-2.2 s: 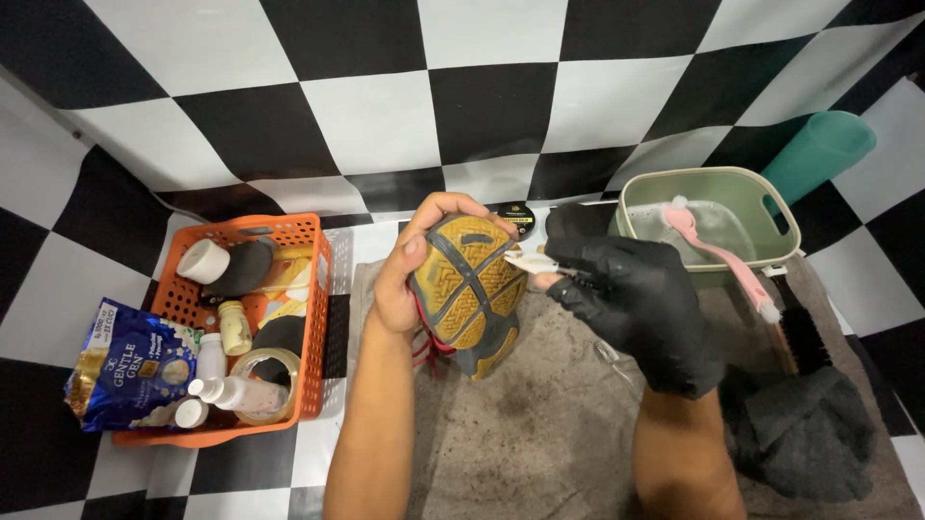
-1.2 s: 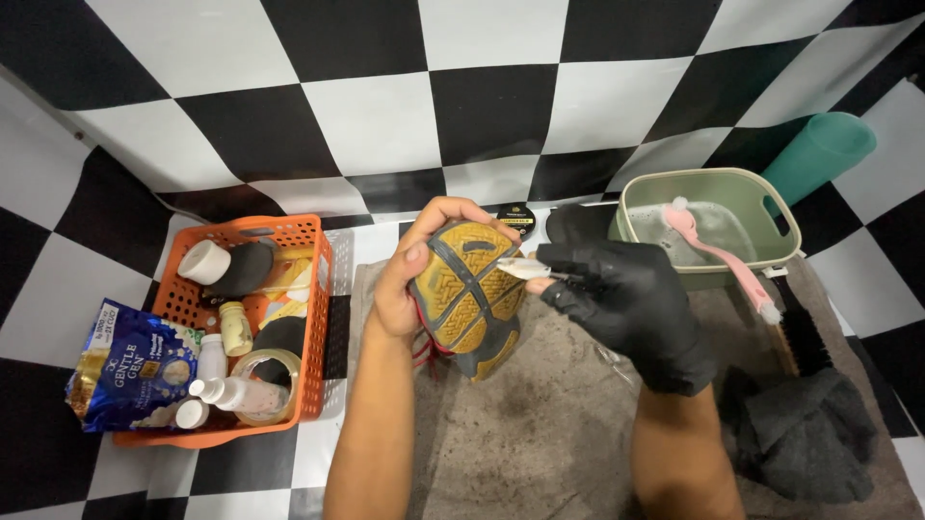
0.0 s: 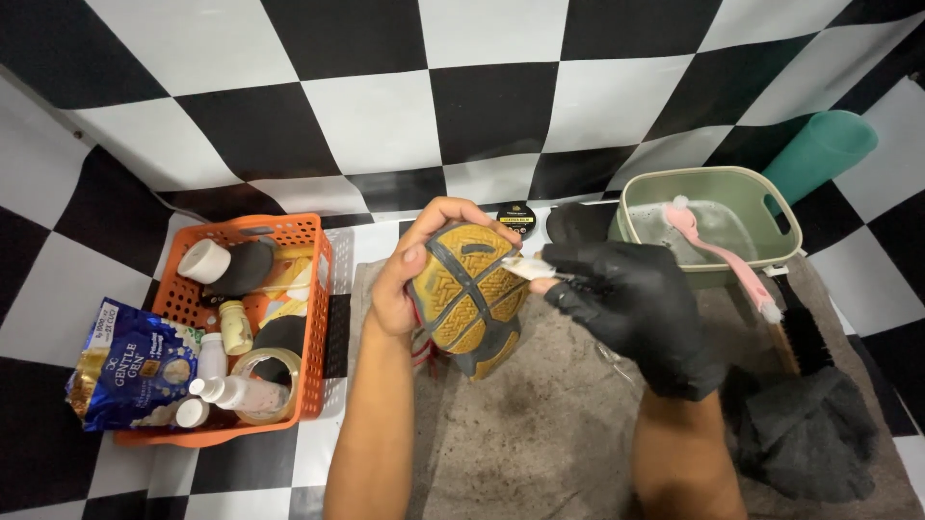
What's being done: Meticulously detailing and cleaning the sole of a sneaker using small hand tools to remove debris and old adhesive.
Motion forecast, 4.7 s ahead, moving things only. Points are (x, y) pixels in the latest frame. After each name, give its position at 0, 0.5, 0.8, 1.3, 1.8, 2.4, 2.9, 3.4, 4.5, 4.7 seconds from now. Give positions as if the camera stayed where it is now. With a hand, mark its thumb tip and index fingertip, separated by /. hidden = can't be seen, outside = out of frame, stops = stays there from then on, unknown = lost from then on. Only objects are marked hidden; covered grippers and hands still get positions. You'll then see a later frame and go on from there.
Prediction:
small metal thread snips: (543, 270) (540, 278) (550, 282) (525, 290) (536, 296) (532, 300) (528, 298) (537, 297) (530, 299) (526, 299)
left hand: (422, 255)/(487, 222) (418, 254)/(484, 224) (416, 254)/(484, 225) (434, 272)/(502, 242) (428, 268)/(500, 237) (437, 273)/(507, 241) (440, 268)/(501, 230) (443, 269)/(503, 231) (434, 263)/(494, 227) (436, 262)/(493, 227)
right hand: (540, 289)/(545, 258) (534, 297)/(536, 263) (539, 302)/(548, 267) (516, 301)/(526, 264) (526, 309)/(538, 273) (520, 304)/(531, 275) (513, 299)/(528, 281) (519, 295)/(538, 283) (511, 296)/(526, 275) (510, 300)/(527, 278)

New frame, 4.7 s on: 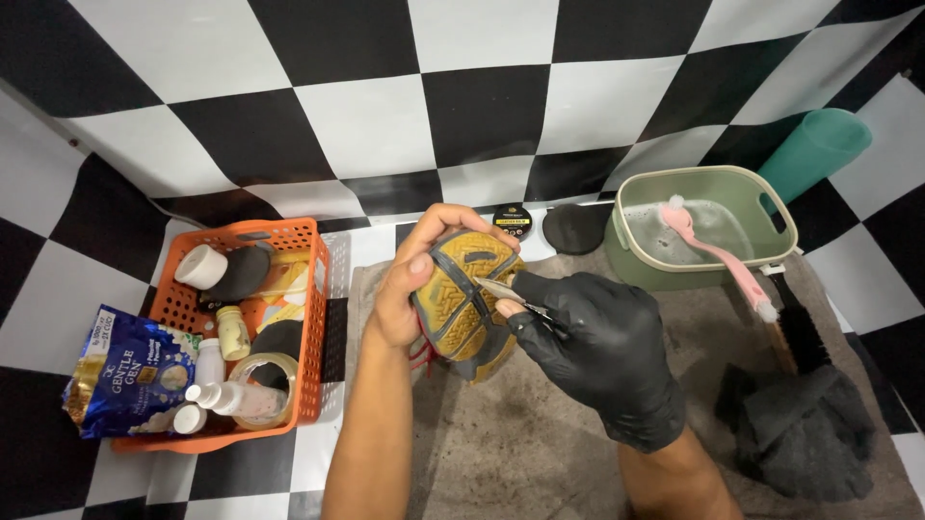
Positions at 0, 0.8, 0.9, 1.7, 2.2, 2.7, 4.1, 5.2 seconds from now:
red sneaker with yellow and grey sole: (464, 303) (464, 302) (464, 302) (472, 303) (474, 304) (473, 305) (466, 305) (477, 326)
small metal thread snips: (520, 300) (523, 301) (518, 303) (527, 298) (530, 295) (531, 295) (549, 285) (528, 280)
left hand: (429, 265)/(487, 228) (423, 257)/(482, 223) (423, 255)/(481, 222) (441, 270)/(498, 232) (442, 273)/(500, 235) (442, 271)/(498, 233) (428, 266)/(491, 230) (477, 37)/(419, 73)
right hand: (505, 301)/(521, 280) (500, 298)/(513, 275) (501, 302)/(512, 282) (508, 301)/(525, 279) (512, 295)/(529, 274) (513, 297)/(527, 276) (534, 292)/(545, 262) (525, 289)/(518, 254)

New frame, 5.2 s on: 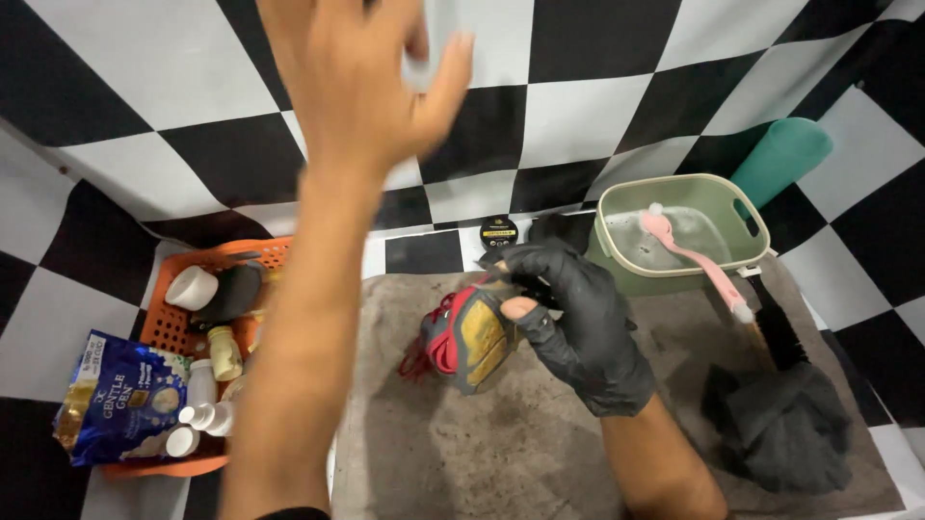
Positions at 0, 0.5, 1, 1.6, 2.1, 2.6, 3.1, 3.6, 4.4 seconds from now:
red sneaker with yellow and grey sole: (465, 338) (466, 337) (465, 337) (473, 330) (476, 310) (470, 305) stops
small metal thread snips: (513, 292) (507, 291) (508, 290) (506, 275) (576, 261) (553, 285) (511, 296) (512, 297) (556, 254)
right hand: (510, 301)/(503, 266) (482, 304)/(496, 256) (481, 302)/(500, 251) (481, 282)/(498, 245) (566, 278)/(592, 234) (530, 291)/(549, 267) (489, 301)/(511, 281) (490, 307)/(507, 286) (548, 275)/(563, 234)

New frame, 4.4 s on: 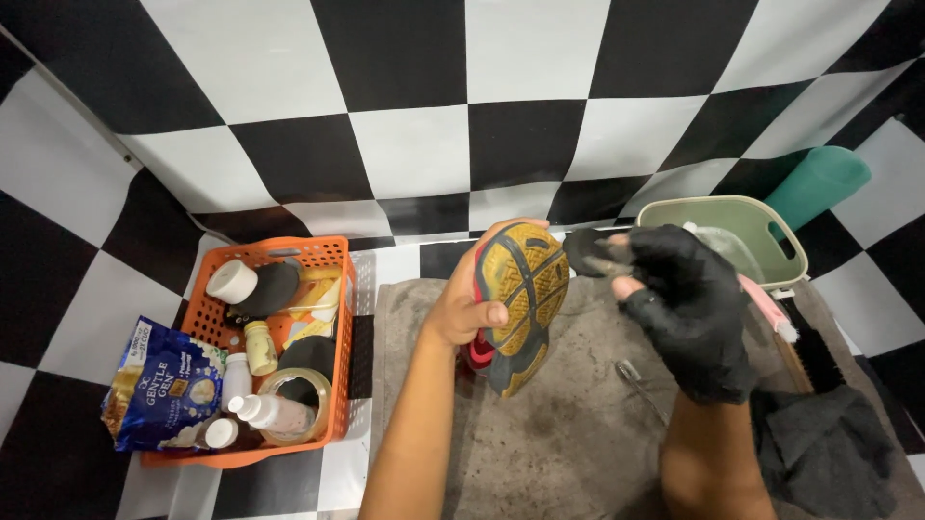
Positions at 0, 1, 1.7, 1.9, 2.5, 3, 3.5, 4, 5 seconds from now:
red sneaker with yellow and grey sole: (520, 303) (536, 302) (538, 311) (538, 310) (535, 307) (542, 310) (501, 291) (493, 295) (490, 310)
small metal thread snips: (614, 260) (624, 289) (617, 307) (617, 307) (611, 306) (611, 311) (632, 297) (584, 351) (605, 342)
left hand: (513, 318)/(540, 221) (549, 327)/(561, 221) (551, 346)/(584, 247) (553, 349)/(584, 248) (540, 340)/(573, 243) (547, 350)/(587, 249) (430, 269)/(482, 192) (396, 282)/(442, 200) (381, 322)/(414, 259)
right hand: (605, 280)/(622, 240) (585, 285)/(603, 261) (579, 294)/(595, 282) (580, 290)/(595, 282) (569, 287)/(582, 280) (569, 289)/(589, 276) (591, 286)/(611, 271) (538, 342)/(548, 329) (566, 322)/(570, 321)

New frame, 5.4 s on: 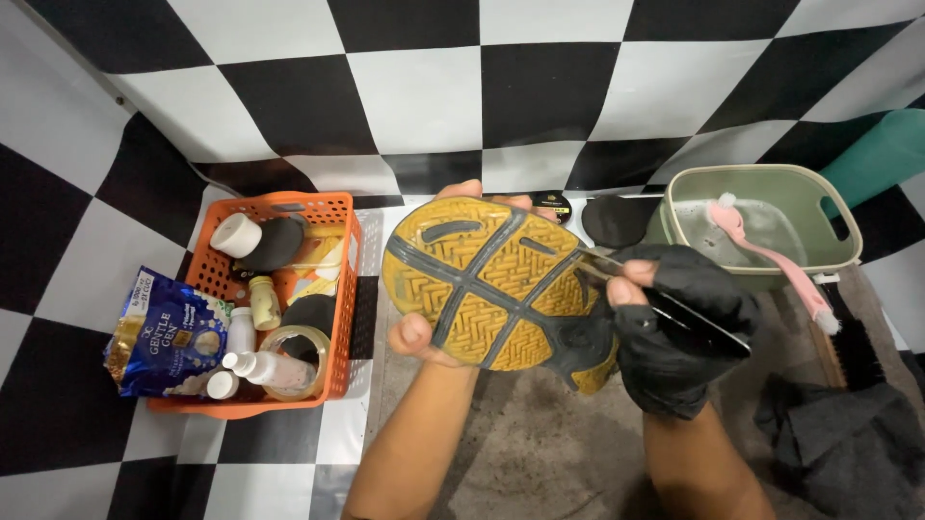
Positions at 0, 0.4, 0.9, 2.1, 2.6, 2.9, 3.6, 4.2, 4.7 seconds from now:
red sneaker with yellow and grey sole: (503, 290) (492, 283) (467, 271) (462, 271) (463, 276) (455, 279) (465, 286) (462, 281) (480, 244)
small metal thread snips: (658, 299) (599, 345) (593, 345) (592, 356) (600, 334) (621, 315) (646, 295) (680, 282) (713, 232)
left hand: (383, 281)/(427, 198) (379, 281)/(438, 167) (359, 279)/(415, 165) (343, 280)/(410, 165) (352, 288)/(413, 169) (319, 279)/(385, 165) (317, 290)/(382, 164) (297, 280)/(360, 165) (324, 281)/(385, 161)
right hand: (607, 272)/(638, 256) (556, 325)/(562, 325) (542, 331)/(549, 332) (541, 329)/(549, 332) (552, 307)/(559, 304) (580, 291)/(587, 297) (603, 277)/(632, 256) (638, 268)/(653, 255) (722, 226)/(726, 207)

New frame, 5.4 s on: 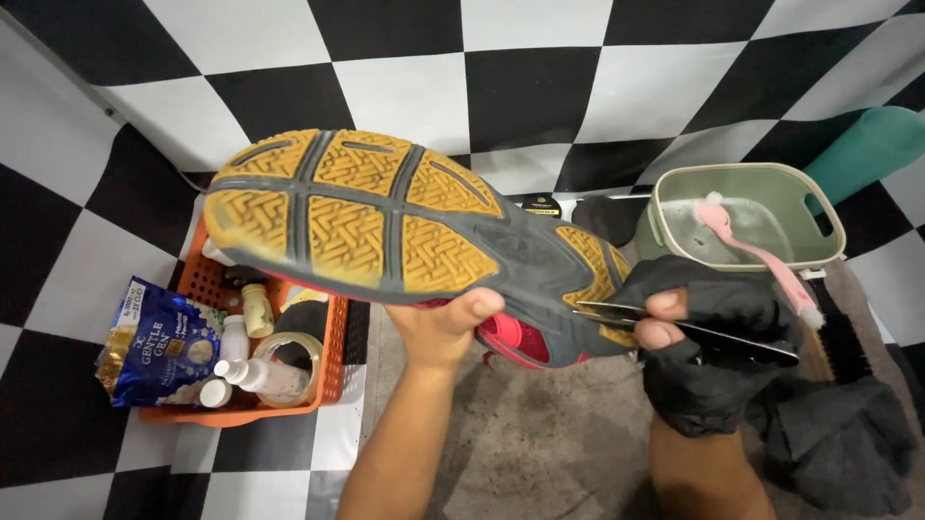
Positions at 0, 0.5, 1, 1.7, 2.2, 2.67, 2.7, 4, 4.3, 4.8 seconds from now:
red sneaker with yellow and grey sole: (428, 248) (405, 283) (389, 281) (385, 256) (363, 269) (359, 271) (359, 271) (402, 248) (469, 260) (496, 266)
small metal thread snips: (679, 329) (701, 336) (669, 326) (600, 303) (591, 308) (591, 311) (591, 311) (672, 296) (612, 323) (578, 319)
left hand: (494, 286)/(396, 207) (475, 315)/(385, 240) (473, 323)/(371, 232) (483, 307)/(372, 229) (505, 338)/(402, 301) (476, 348)/(347, 280) (476, 349)/(348, 279) (471, 307)/(387, 207) (479, 302)/(470, 203) (529, 293)/(492, 192)
right hand: (649, 311)/(660, 300) (912, 176)/(811, 242) unknown

